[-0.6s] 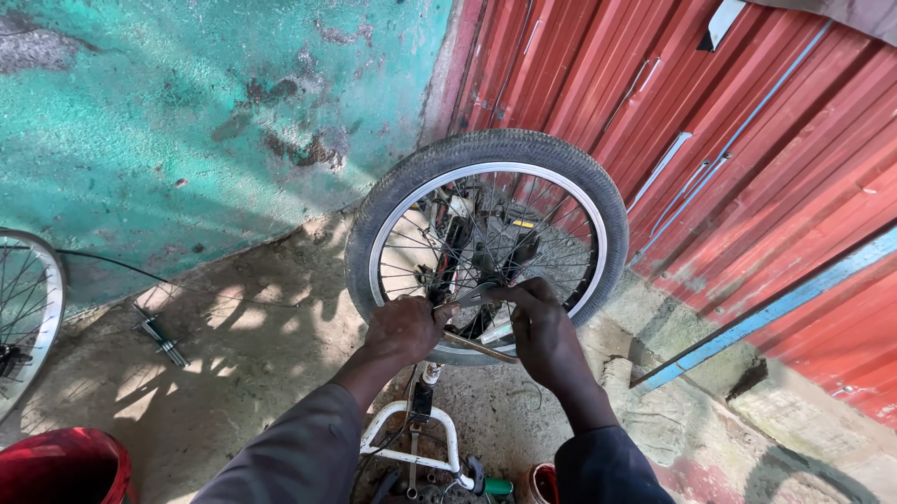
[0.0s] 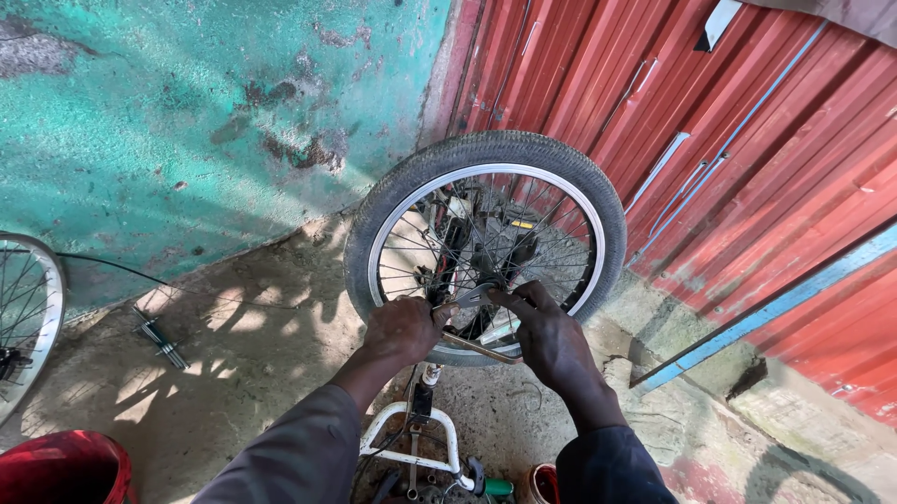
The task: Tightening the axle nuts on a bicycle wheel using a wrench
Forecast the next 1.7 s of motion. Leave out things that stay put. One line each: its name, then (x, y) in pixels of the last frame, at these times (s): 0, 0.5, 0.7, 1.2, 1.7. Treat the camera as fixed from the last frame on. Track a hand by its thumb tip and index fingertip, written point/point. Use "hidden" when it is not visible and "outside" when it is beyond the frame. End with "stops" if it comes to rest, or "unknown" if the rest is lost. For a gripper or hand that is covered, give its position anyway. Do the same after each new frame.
long bronze-colored socket wrench: (479, 347) (480, 349) (479, 349) (458, 336) (493, 345)
right hand: (526, 326)/(493, 298) (525, 323)/(504, 301) (516, 321)/(505, 304) (479, 319)/(482, 311) (510, 331)/(493, 331)

